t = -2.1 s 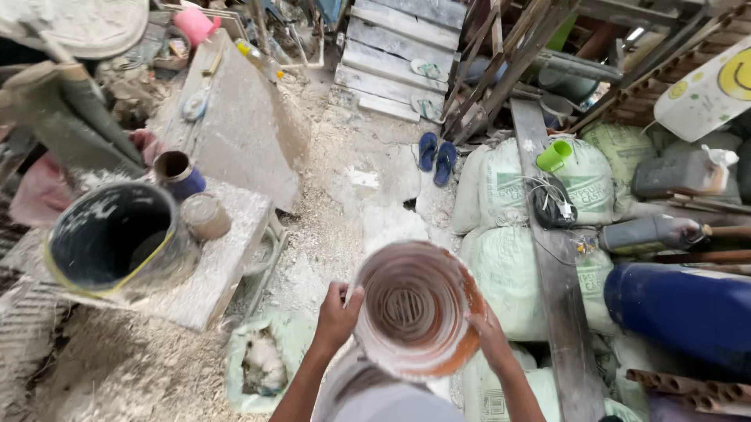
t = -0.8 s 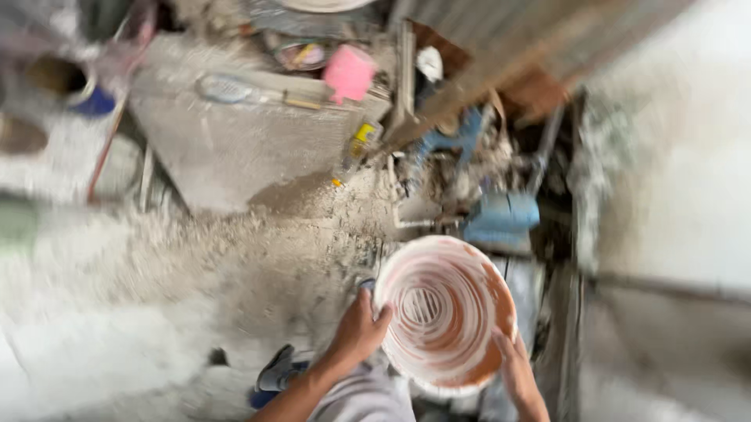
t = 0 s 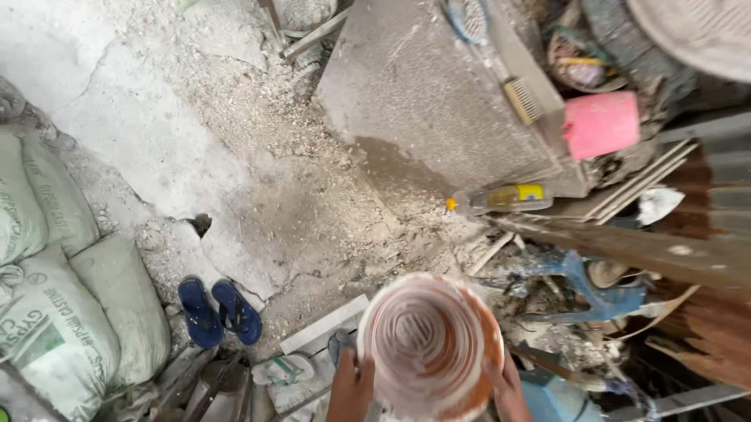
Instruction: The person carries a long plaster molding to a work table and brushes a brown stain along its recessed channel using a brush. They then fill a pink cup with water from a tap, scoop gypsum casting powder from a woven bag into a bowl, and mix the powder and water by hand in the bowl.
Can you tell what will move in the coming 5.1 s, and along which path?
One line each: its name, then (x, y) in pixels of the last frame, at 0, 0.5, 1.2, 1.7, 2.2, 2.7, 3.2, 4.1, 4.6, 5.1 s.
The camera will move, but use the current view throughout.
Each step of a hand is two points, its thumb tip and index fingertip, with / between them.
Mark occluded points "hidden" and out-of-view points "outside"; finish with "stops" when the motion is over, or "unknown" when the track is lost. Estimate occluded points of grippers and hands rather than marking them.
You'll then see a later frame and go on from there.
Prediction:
orange plaster-streaked bowl: (429, 346) (353, 221) (441, 275) stops
pink cup with handle: (601, 124) (601, 124) (601, 124) (606, 126) (388, 228) (461, 248) (471, 250) (478, 251) stops
black tap handle: hidden (520, 288) (520, 288) (520, 288) (513, 275) stops
left hand: (367, 363)/(355, 354) (345, 247)/(344, 253) (455, 206)/(449, 187) (542, 120)/(581, 106) (397, 258)/(396, 262) (445, 270)/(438, 272) (455, 269)/(446, 273) (462, 274)/(453, 272) stops
right hand: (488, 353)/(485, 335) (401, 256)/(402, 242) (457, 282)/(461, 296) (497, 295)/(501, 281) (500, 266)/(506, 253) (506, 267)/(509, 259) stops

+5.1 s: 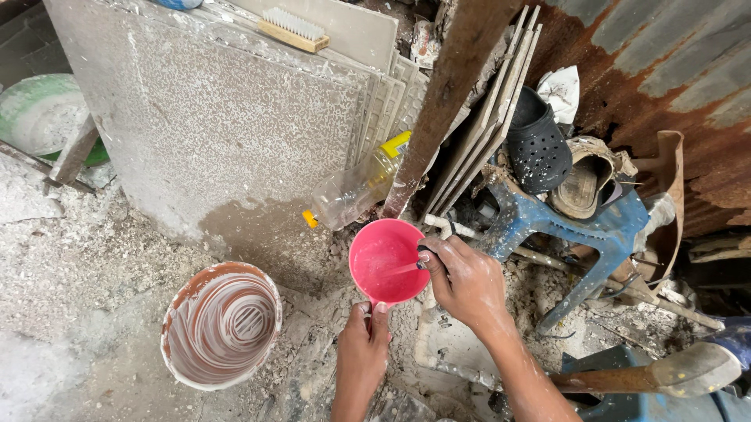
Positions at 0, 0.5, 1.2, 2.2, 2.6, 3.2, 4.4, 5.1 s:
left hand: (383, 304)/(381, 317) (385, 300)/(383, 315) (379, 299)/(383, 313) (386, 305)/(394, 307) (378, 300)/(387, 317) (384, 302)/(391, 321) (386, 303)/(390, 321) (381, 301)/(382, 319)
right hand: (424, 252)/(424, 244) (425, 249)/(429, 239) (442, 238)/(440, 232) (453, 252)/(431, 234) stops

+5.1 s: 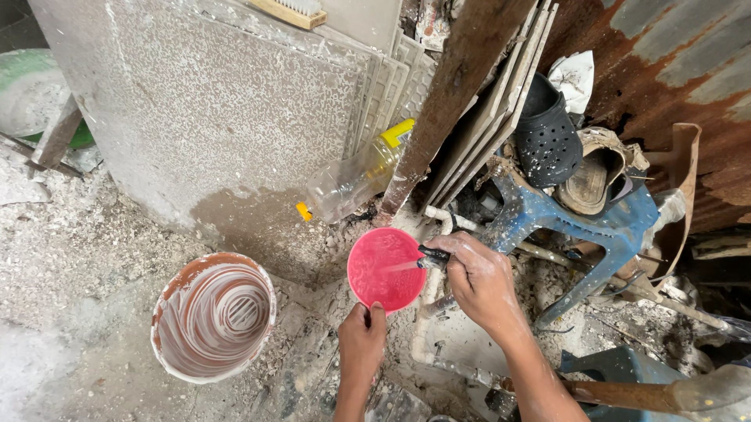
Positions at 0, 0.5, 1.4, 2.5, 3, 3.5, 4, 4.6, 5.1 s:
pink cup with handle: (387, 268) (388, 270) (385, 268) (385, 264) (369, 264) (248, 303) (176, 379) (119, 385) (157, 326)
black tap handle: (435, 253) (436, 253) (435, 241) (438, 248) (458, 248) stops
left hand: (377, 303)/(379, 322) (377, 305)/(379, 328) (376, 303)/(375, 325) (379, 303)/(385, 319) (363, 301)/(365, 316) (264, 346)/(270, 367) (206, 405)/outside (178, 398)/(170, 416) (215, 357)/(199, 358)
right hand: (459, 259)/(433, 243) (461, 257)/(435, 241) (461, 246)/(435, 232) (462, 249)/(437, 246) (474, 255)/(463, 266) (326, 284)/(329, 299) (274, 320)/(272, 321) (290, 317)/(287, 324) (317, 316)/(316, 318)

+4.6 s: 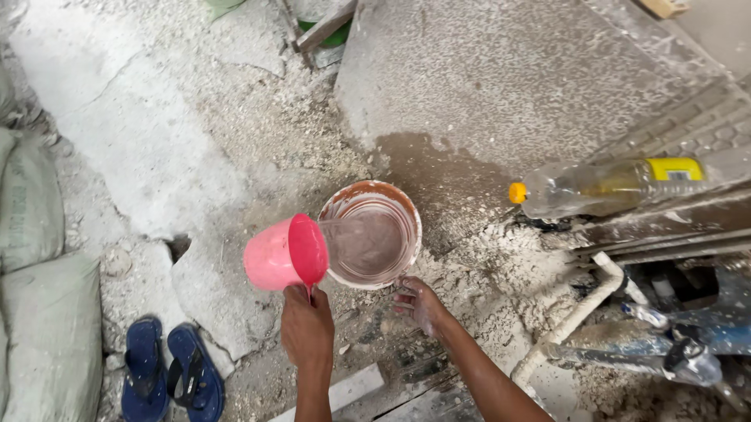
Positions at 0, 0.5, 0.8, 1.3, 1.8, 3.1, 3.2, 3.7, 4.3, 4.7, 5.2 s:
pink cup with handle: (286, 253) (333, 226) (381, 222) (559, 284) (701, 327) (713, 347) (714, 346) (709, 346) (444, 248) (341, 241) (495, 170)
black tap handle: (681, 354) (681, 354) (681, 354) (681, 354) (685, 340) (671, 308) (669, 308) (665, 319) (697, 341) stops
left hand: (316, 289)/(304, 298) (351, 276)/(340, 269) (388, 271)/(375, 267) (472, 302)/(463, 304) (537, 338)/(523, 337) (531, 326)/(517, 327) (530, 325)/(519, 325) (528, 326)/(516, 327) (417, 290)/(404, 287) (349, 290)/(340, 277) (438, 231)/(435, 214)
right hand: (406, 279)/(398, 282) (430, 293)/(425, 293) (469, 296)/(462, 302) (557, 393)/(548, 350) (648, 340)/(659, 320) (686, 320)/(669, 295) (690, 324)/(670, 295) (688, 351)/(653, 343) (531, 358)/(527, 364) (411, 312)/(404, 307) (503, 301)/(492, 290)

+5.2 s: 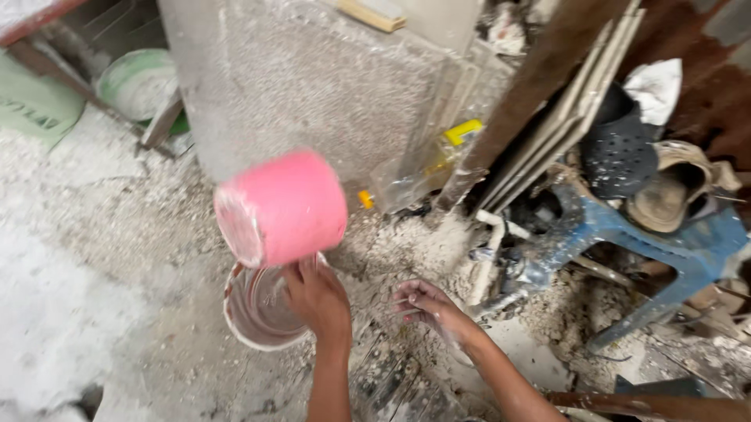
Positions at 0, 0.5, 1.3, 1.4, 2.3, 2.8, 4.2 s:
orange plaster-streaked bowl: (268, 302) (268, 302) (256, 301) (242, 312) hidden hidden outside
pink cup with handle: (280, 209) outside hidden hidden hidden hidden hidden
left hand: (318, 264)/(308, 251) (418, 15)/outside (242, 282)/(237, 301) (239, 293)/(232, 309) unknown
right hand: (409, 295)/(399, 290) (414, 305)/(402, 300) (306, 276)/(319, 277) (303, 281)/(316, 284) outside outside outside

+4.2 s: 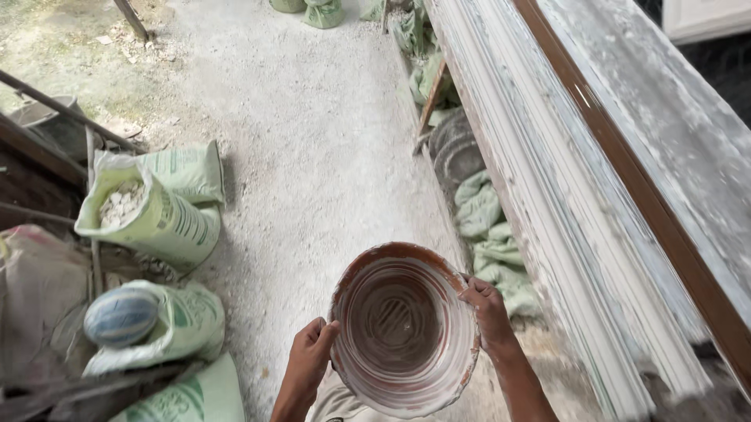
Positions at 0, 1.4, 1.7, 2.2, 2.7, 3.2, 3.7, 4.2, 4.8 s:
orange plaster-streaked bowl: (402, 328) outside outside outside outside (302, 20) (300, 14) stops
left hand: (334, 323)/(325, 344) outside outside outside outside (295, 24)/(291, 29) (282, 25)/(285, 32) outside outside
right hand: (463, 295)/(455, 288) outside outside outside outside (320, 35)/(322, 43) (312, 20)/(317, 25) outside outside

